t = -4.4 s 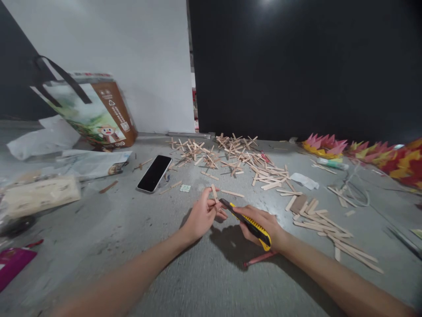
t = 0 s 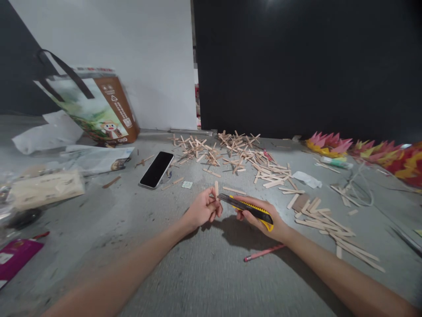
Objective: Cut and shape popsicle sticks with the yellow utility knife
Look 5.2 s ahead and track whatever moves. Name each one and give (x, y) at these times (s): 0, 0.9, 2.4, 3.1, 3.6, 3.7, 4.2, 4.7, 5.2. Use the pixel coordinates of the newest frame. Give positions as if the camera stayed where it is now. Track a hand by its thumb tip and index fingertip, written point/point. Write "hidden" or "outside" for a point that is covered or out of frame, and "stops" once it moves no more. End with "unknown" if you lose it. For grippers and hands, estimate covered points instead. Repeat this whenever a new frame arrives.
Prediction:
yellow and black utility knife: (247, 209) (247, 226) (244, 225) (248, 228) (248, 231) (248, 231) (264, 223) (250, 205) (245, 206)
wooden popsicle stick: (217, 192) (226, 203) hidden (221, 190) (219, 188) (219, 188) (218, 187) (213, 185) (216, 187)
left hand: (226, 200)/(216, 201) (232, 207)/(224, 208) (230, 216)/(235, 211) (227, 198)/(221, 196) (225, 194)/(216, 196) (224, 194)/(216, 196) (223, 193)/(217, 194) (218, 189)/(219, 189) (221, 193)/(222, 190)
right hand: (244, 214)/(234, 200) (247, 217)/(229, 199) (239, 217)/(237, 219) (240, 219)/(236, 220) (237, 222)/(236, 222) (237, 221)/(234, 222) (267, 218)/(249, 206) (248, 209)/(243, 197) (242, 213)/(236, 197)

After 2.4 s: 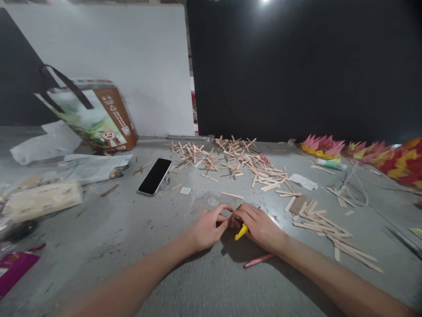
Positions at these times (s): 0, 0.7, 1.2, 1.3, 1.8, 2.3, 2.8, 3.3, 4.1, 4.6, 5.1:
yellow and black utility knife: (243, 230) (246, 233) (246, 236) (246, 236) (261, 227) (247, 210) (243, 210) (242, 211) (242, 213) (243, 216) (247, 213)
wooden popsicle stick: hidden (219, 195) (217, 193) (217, 193) (216, 192) (211, 190) (214, 192) (214, 193) (213, 194) (215, 194) (217, 195)
left hand: (229, 221)/(233, 216) (225, 203)/(219, 202) (223, 199)/(214, 201) (222, 199)/(214, 201) (221, 199)/(215, 199) (215, 194)/(217, 194) (218, 198)/(220, 196) (220, 198)/(219, 194) (221, 199)/(219, 194) (221, 201)/(220, 195) (220, 202)/(222, 195)
right hand: (238, 222)/(235, 224) (238, 224)/(235, 225) (236, 227)/(234, 228) (236, 226)/(233, 227) (264, 222)/(246, 211) (246, 214)/(240, 202) (240, 217)/(234, 202) (240, 218)/(235, 203) (240, 219)/(235, 204) (240, 221)/(237, 208) (242, 217)/(240, 207)

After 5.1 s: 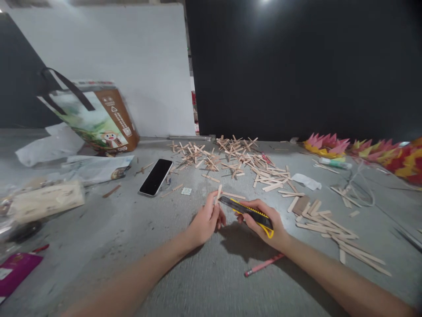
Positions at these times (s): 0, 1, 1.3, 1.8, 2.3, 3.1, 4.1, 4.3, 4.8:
yellow and black utility knife: (249, 214) (245, 223) (247, 222) (246, 213) (246, 213) stops
left hand: (221, 203)/(223, 196) (223, 206)/(221, 193) (223, 206)/(222, 193) (219, 198)/(220, 205) (219, 197)/(222, 211) stops
right hand: (243, 218)/(241, 208) (242, 227)/(239, 214) (242, 226)/(239, 213) (242, 219)/(239, 206) stops

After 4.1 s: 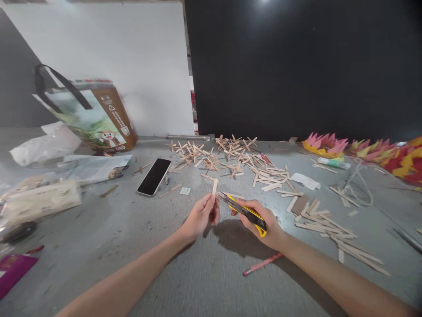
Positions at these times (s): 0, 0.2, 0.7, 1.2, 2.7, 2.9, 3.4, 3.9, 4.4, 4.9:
yellow and black utility knife: (244, 211) (244, 211) (246, 210) (244, 205) (251, 229) (251, 229) (250, 228) (248, 229) (246, 229) (250, 227)
wooden popsicle stick: (214, 191) (215, 191) (216, 191) (217, 191) (233, 208) stops
left hand: (216, 195)/(217, 207) (217, 196)/(218, 208) (217, 196)/(218, 210) (217, 196)/(216, 210) (233, 223)/(231, 234) (232, 224)/(233, 235) (234, 223)/(234, 236) (234, 224)/(234, 238) (232, 225)/(231, 238) (233, 226)/(235, 237)
right hand: (241, 217)/(237, 205) (241, 218)/(237, 205) (243, 216)/(238, 205) (245, 209)/(239, 201) (241, 220)/(231, 216) (242, 219)/(232, 218) stops

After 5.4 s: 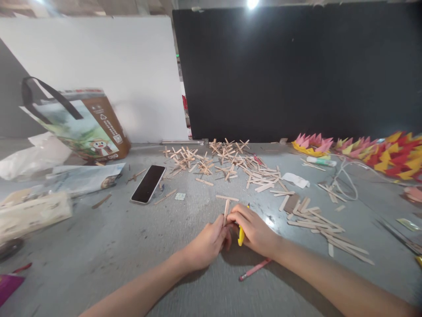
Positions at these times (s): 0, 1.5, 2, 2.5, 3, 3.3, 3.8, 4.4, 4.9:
yellow and black utility knife: (242, 232) (243, 229) (242, 230) (250, 230) (246, 234) (247, 233) (246, 233) stops
wooden popsicle stick: (226, 212) (227, 221) (226, 221) (221, 206) (222, 208) (227, 210) (226, 213) stops
left hand: (227, 227)/(227, 237) (229, 228)/(234, 228) (228, 225)/(234, 226) (222, 215)/(224, 214) (223, 217)/(224, 221) (226, 223)/(227, 224) (228, 230)/(230, 219) stops
right hand: (235, 225)/(229, 227) (238, 223)/(231, 224) (238, 222)/(231, 224) (239, 220)/(230, 216) (234, 224)/(223, 211) (235, 224)/(225, 220) (234, 228)/(226, 226) (234, 227)/(227, 225) (234, 227)/(231, 228)

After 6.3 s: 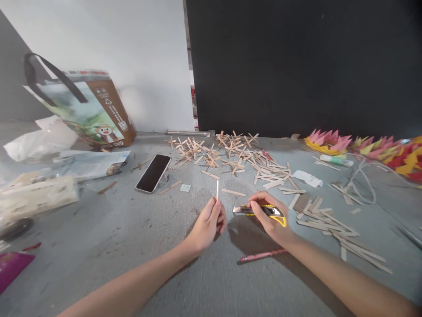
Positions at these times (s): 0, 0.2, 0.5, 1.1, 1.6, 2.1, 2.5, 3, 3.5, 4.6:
yellow and black utility knife: (260, 212) (255, 212) (258, 201) (253, 220) (253, 222) (255, 216) (245, 230) (255, 227) (253, 226) (266, 230)
wooden popsicle stick: (218, 193) (215, 191) (213, 192) (219, 194) (220, 195) (221, 195) (218, 195) (219, 194) (237, 207) (221, 193)
left hand: (223, 200)/(220, 215) (219, 197)/(216, 214) (220, 197)/(220, 212) (223, 201)/(224, 215) (223, 203)/(224, 217) (224, 203)/(224, 217) (223, 202)/(223, 217) (224, 202)/(225, 218) (234, 223)/(234, 234) (223, 200)/(227, 206)
right hand: (252, 203)/(251, 206) (253, 203)/(245, 201) (258, 198)/(249, 197) (248, 222)/(241, 209) (247, 223)/(242, 212) (251, 216)/(246, 211) (241, 233)/(234, 217) (248, 228)/(240, 214) (244, 220)/(234, 214) (252, 218)/(244, 214)

